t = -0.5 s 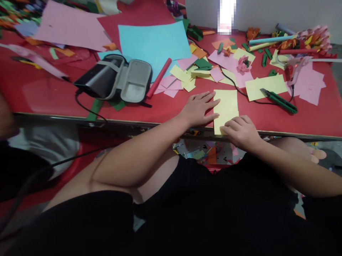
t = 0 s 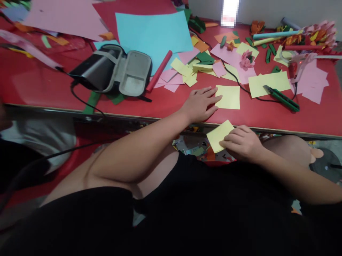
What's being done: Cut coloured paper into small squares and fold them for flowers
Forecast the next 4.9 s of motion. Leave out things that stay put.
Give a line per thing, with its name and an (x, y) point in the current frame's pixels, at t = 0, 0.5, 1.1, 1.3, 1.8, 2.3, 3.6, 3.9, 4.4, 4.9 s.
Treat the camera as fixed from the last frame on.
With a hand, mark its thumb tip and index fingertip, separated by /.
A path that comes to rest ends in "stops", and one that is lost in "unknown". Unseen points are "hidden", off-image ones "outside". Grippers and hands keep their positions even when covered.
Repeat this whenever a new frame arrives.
yellow paper sheets: (228, 97) (229, 101) (226, 90) (229, 92) (235, 107) (241, 108) (246, 106) (248, 107) (248, 105) (238, 111)
left hand: (216, 107)/(223, 97) (213, 105)/(214, 108) (206, 89)/(202, 90) (209, 89)/(204, 90) (226, 99)/(222, 98) (240, 101)/(237, 100) (239, 92)/(233, 88) (240, 88)/(233, 85) (246, 106)/(246, 78) (244, 104)/(242, 87)
right hand: (225, 140)/(221, 144) (241, 105)/(237, 106) (257, 96)/(253, 94) (254, 98)/(250, 98) (244, 101)/(239, 102) (244, 100)/(237, 103) (262, 106)/(257, 104) (256, 112)/(253, 104) (250, 109)/(252, 106) (241, 121)/(238, 103)

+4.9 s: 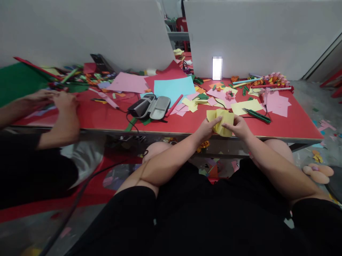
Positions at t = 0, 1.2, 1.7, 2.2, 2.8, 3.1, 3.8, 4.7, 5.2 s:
yellow paper sheets: (221, 122) (223, 121) (219, 114) (218, 114) (214, 124) (213, 130) (218, 119) (219, 124) (217, 124)
left hand: (223, 116)/(224, 109) (225, 119)/(224, 111) (213, 114)/(214, 112) (211, 113)/(209, 109) (207, 119)/(208, 112) (208, 125)/(211, 116) (218, 120)/(216, 119) (215, 124)/(214, 121) (212, 124)/(209, 117)
right hand: (220, 124)/(221, 118) (222, 122)/(225, 120) (230, 119)/(231, 112) (225, 117)/(227, 113) (223, 124)/(227, 120) (214, 124)/(218, 125) (221, 115)/(225, 114) (222, 122)/(224, 118) (223, 125)/(223, 119)

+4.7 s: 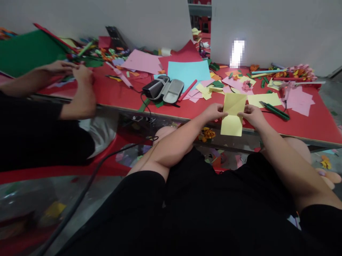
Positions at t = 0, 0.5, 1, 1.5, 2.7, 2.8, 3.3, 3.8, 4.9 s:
green utility knife: (275, 111) (275, 111) (275, 111) (270, 108) (258, 110) (256, 109) (262, 111) (262, 111) (247, 112)
right hand: (235, 114)/(238, 109) (235, 117)/(235, 111) (234, 117)/(238, 107) (270, 112)/(276, 111) (258, 114)/(260, 110) (249, 117)/(250, 112) (242, 129)/(237, 124) (242, 129)/(237, 124) (249, 116)/(248, 112)

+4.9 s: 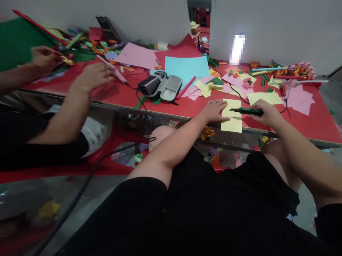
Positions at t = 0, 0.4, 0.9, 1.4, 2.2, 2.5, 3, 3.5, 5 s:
green utility knife: (247, 111) (238, 111) (237, 111) (244, 113) (266, 114) (270, 114) stops
yellow paper sheets: (232, 116) (232, 116) (232, 116) (232, 116) (232, 116) (232, 116) (232, 112) (233, 107) (230, 108)
left hand: (228, 119)/(228, 104) (228, 119)/(228, 104) (228, 119)/(228, 103) (228, 119)/(228, 104) (228, 119)/(228, 103) (228, 119)/(228, 103) (224, 110)/(228, 103) (226, 113)/(228, 104) (227, 118)/(226, 103)
right hand: (249, 114)/(249, 111) (242, 114)/(236, 109) (241, 114)/(235, 110) (245, 114)/(241, 112) (270, 116)/(266, 113) (234, 131)/(227, 125) (231, 125)/(225, 128) (225, 142)/(223, 146) (230, 121)/(230, 114)

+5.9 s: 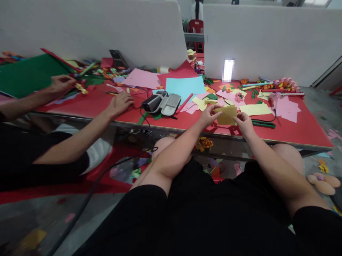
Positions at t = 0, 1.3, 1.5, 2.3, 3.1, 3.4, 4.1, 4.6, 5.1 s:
left hand: (222, 113)/(221, 109) (225, 118)/(227, 113) (227, 116)/(227, 114) (221, 108)/(212, 117) (216, 115)/(215, 115) (223, 112)/(220, 109) (222, 114)/(220, 108) (221, 114)/(218, 110) unknown
right hand: (231, 117)/(236, 117) (231, 118)/(233, 115) (230, 118)/(232, 115) (233, 117)/(235, 115) (227, 120)/(232, 117) (227, 117)/(230, 111) (224, 117)/(228, 108) unknown

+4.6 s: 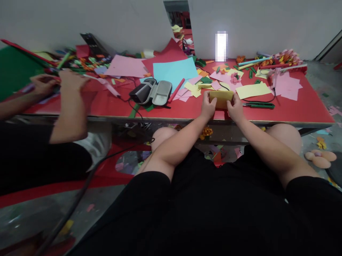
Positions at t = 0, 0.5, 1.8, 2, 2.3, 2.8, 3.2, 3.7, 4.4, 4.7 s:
yellow paper sheets: (221, 99) (222, 99) (223, 101) (223, 102) (224, 104) (225, 105) (219, 106) (219, 107) (223, 100) (223, 103)

